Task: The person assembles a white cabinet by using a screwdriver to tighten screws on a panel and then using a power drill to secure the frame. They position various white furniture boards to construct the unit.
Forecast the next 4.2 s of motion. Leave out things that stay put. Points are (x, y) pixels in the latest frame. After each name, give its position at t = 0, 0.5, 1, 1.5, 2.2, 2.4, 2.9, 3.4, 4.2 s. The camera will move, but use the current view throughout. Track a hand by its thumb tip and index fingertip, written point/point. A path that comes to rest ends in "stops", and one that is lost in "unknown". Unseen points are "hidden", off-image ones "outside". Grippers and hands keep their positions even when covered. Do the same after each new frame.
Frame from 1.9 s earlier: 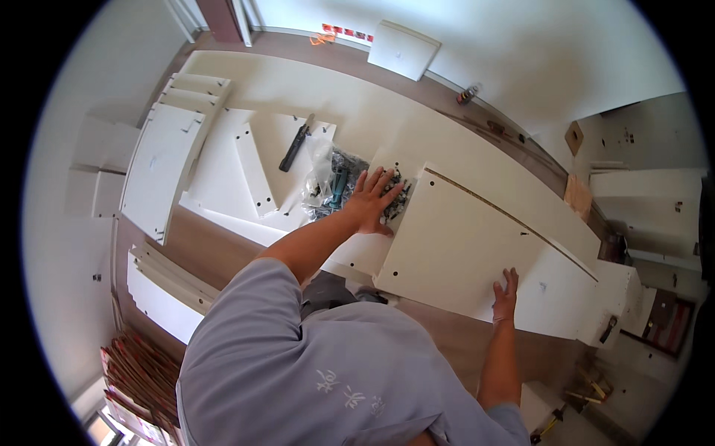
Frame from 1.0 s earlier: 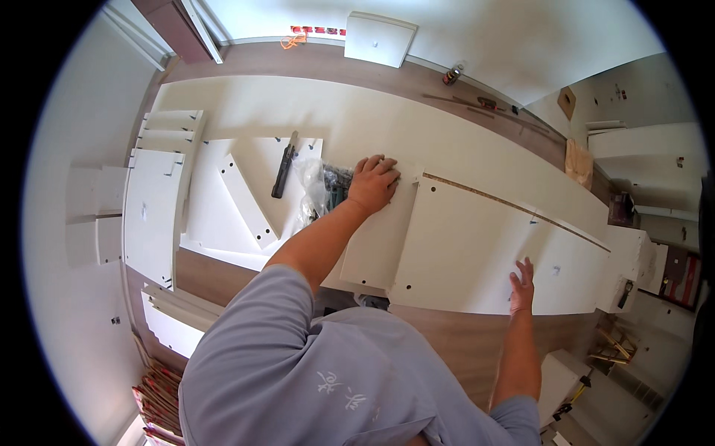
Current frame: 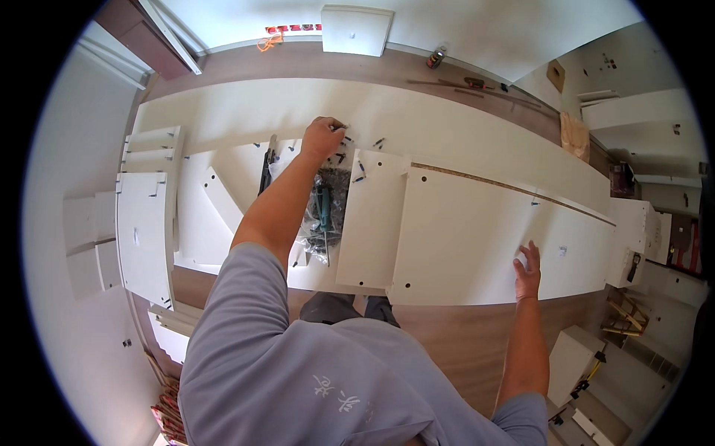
long white grooved panel: (508, 236) (508, 236) (508, 236) (508, 236) (506, 238) (502, 236) (500, 234) (498, 231) (495, 218)
left hand: (340, 131)/(338, 126) (344, 142)/(338, 127) (372, 165)/(356, 133) (409, 231)/(393, 205) (363, 212)/(348, 213) (354, 209)/(335, 211) (350, 220)/(325, 223) (347, 217)/(324, 216) (326, 358)/(317, 350)
right hand: (515, 263)/(519, 251) (514, 263)/(519, 250) (514, 262)/(518, 250) (511, 261)/(516, 248) (475, 264)/(482, 236) (492, 268)/(500, 245) (504, 289)/(525, 265) stops

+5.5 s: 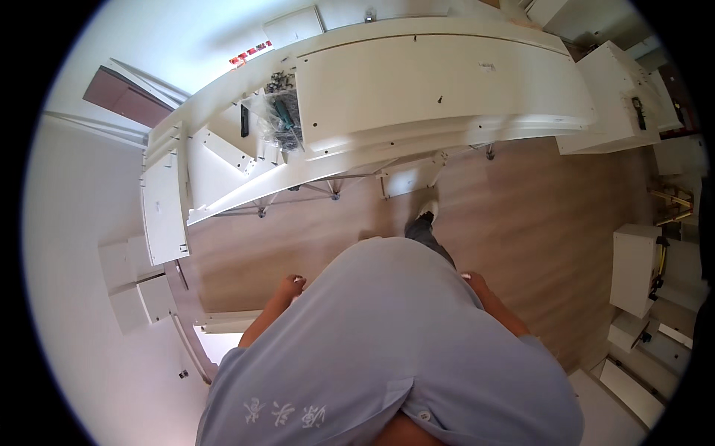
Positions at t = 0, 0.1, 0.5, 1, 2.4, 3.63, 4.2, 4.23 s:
white side panel with six bolts: (163, 209) (163, 209) (163, 209) (163, 209) (162, 212) (119, 189) stops
left hand: (305, 279)/(301, 277) (302, 279)/(298, 277) (317, 281)/(317, 278) (290, 262)/(288, 262) (184, 245)/(192, 240) (133, 257)/(135, 235) stops
right hand: (458, 278)/(459, 277) (450, 262)/(453, 257) (453, 239)/(456, 234) (457, 227)/(455, 225) (363, 212)/(365, 210) (368, 212)/(371, 207) (369, 223)/(373, 218) (369, 223)/(373, 218)

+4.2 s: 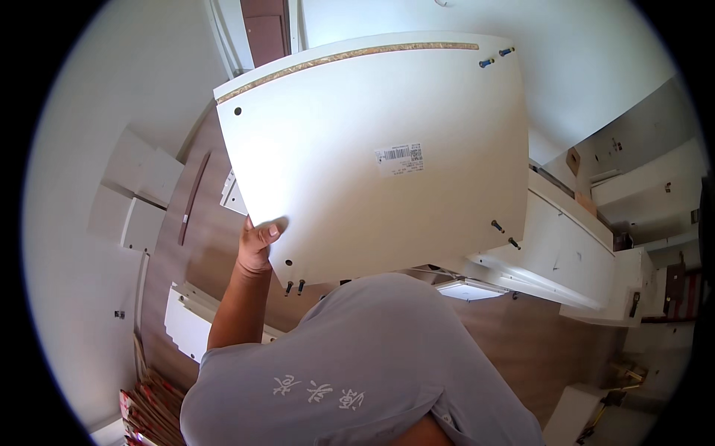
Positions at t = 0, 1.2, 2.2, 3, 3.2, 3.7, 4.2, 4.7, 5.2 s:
white side panel with six bolts: (383, 161) (330, 194) (445, 205) (446, 252) (413, 262) (299, 245) (341, 269) (368, 281) (415, 294)
white side panel with notched corner: (232, 193) (232, 193) (232, 193) (232, 193) (232, 193) (232, 193) (232, 193) (232, 193) (302, 141)
left hand: (278, 230)/(283, 198) (294, 237)/(297, 228) (358, 232)/(366, 212) (370, 263)/(367, 249) (340, 272)/(336, 255) (301, 286)/(292, 274) (341, 290)/(334, 283) (287, 239)/(286, 245) (266, 207)/(273, 207)
right hand: (448, 315)/(450, 312) (445, 324)/(447, 321) (530, 241)/(517, 228) (513, 271)/(508, 266) (478, 277)/(475, 274) (443, 290)/(444, 293) (389, 281)/(385, 262) (409, 295)/(403, 287) (440, 318)/(439, 313)

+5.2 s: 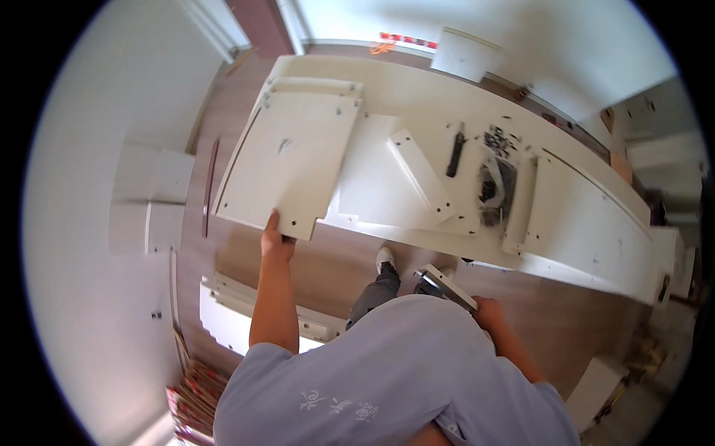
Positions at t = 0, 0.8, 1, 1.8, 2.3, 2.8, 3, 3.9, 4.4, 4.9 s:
white side panel with six bolts: (445, 290) (477, 312) (481, 317) (501, 319) (505, 314) (500, 319) (500, 320) stops
white side panel with notched corner: (285, 159) (460, 178) (497, 185) (530, 171) (534, 167) (541, 164) (547, 168) (548, 171) (553, 174) (554, 171)
left hand: (274, 210)/(283, 206) (398, 178)/(391, 158) (471, 169)/(460, 152) (541, 157)/(522, 150) (560, 151)/(537, 136) (574, 153)/(553, 142) (582, 155)/(563, 146) (585, 163)/(566, 147) (587, 169)/(568, 150) (590, 165)/(572, 146)
right hand: (471, 311)/(471, 303) (483, 336)/(488, 328) (481, 342)/(487, 336) (497, 348)/(502, 344) (500, 345)/(505, 339) (495, 349)/(499, 345) (494, 348)/(498, 344) (490, 344)/(494, 340) stops

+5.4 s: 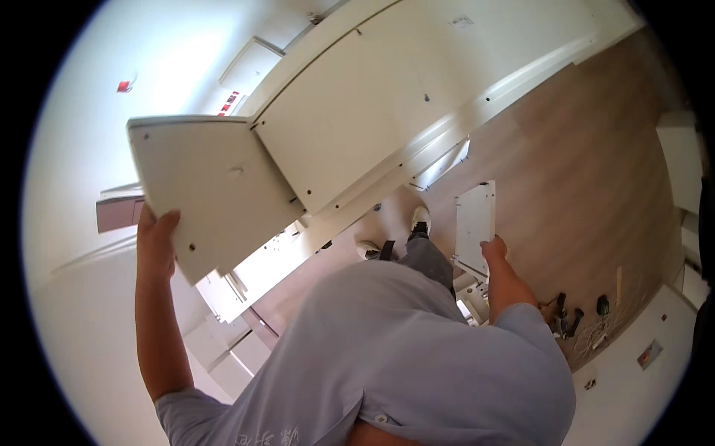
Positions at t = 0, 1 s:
white side panel with six bolts: (475, 226) (441, 198)
white side panel with notched corner: (218, 187) (207, 197)
left hand: (173, 214)/(173, 192) (152, 238)/(148, 223)
right hand: (482, 244)/(489, 239) (437, 192)/(444, 194)

